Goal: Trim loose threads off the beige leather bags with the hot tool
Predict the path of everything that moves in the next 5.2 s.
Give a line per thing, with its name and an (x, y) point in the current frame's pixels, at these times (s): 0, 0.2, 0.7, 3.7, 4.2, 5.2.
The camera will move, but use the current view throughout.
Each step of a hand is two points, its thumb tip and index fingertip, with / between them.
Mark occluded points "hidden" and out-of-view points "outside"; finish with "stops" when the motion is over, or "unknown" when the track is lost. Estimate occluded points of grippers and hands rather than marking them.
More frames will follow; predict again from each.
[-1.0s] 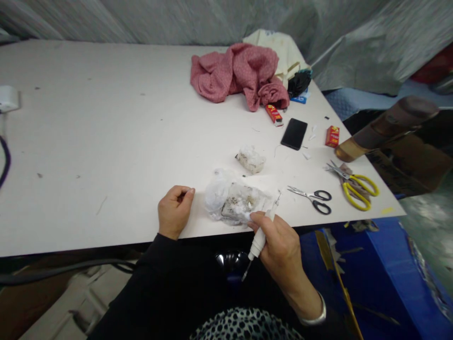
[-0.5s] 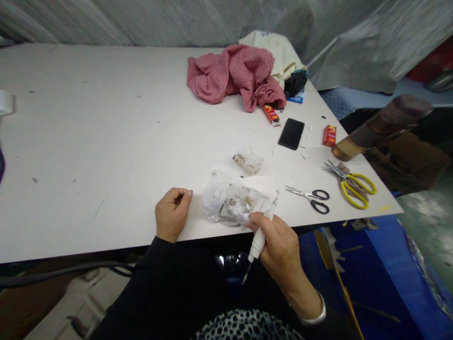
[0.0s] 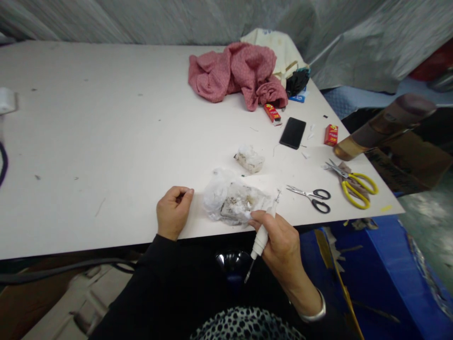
white-wrapped hot tool: (262, 237) (263, 237) (269, 232) (249, 338) outside outside
left hand: (190, 191)/(190, 194) (190, 192)/(190, 194) (190, 192)/(191, 195) outside outside unknown
right hand: (254, 223)/(252, 218) (254, 222)/(252, 218) (257, 220)/(255, 218) (221, 323)/(226, 306) outside outside

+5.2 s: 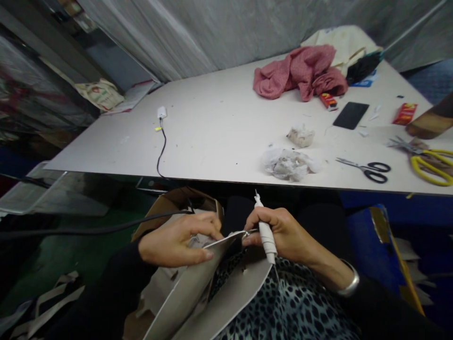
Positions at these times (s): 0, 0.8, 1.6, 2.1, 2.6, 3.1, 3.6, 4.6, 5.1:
white-wrapped hot tool: (266, 234) (329, 203) (322, 174) (326, 176) (310, 184) (304, 180) (325, 172) (305, 172) (299, 174)
beige leather bag: (209, 291) (257, 240) (267, 228) (263, 231) (264, 235) (265, 234) (261, 226) (254, 228) (259, 230)
left hand: (215, 253)/(227, 246) (271, 205)/(265, 208) (274, 191)/(270, 196) (274, 193)/(271, 196) (277, 197)/(274, 199) (280, 199)/(274, 203) (266, 186)/(261, 192) stops
right hand: (243, 240)/(251, 235) (308, 186)/(301, 185) (302, 166)/(302, 166) (303, 167)/(302, 168) (288, 181)/(285, 188) (285, 181)/(284, 193) (307, 164)/(304, 165) (285, 172)/(280, 180) (279, 174)/(276, 183)

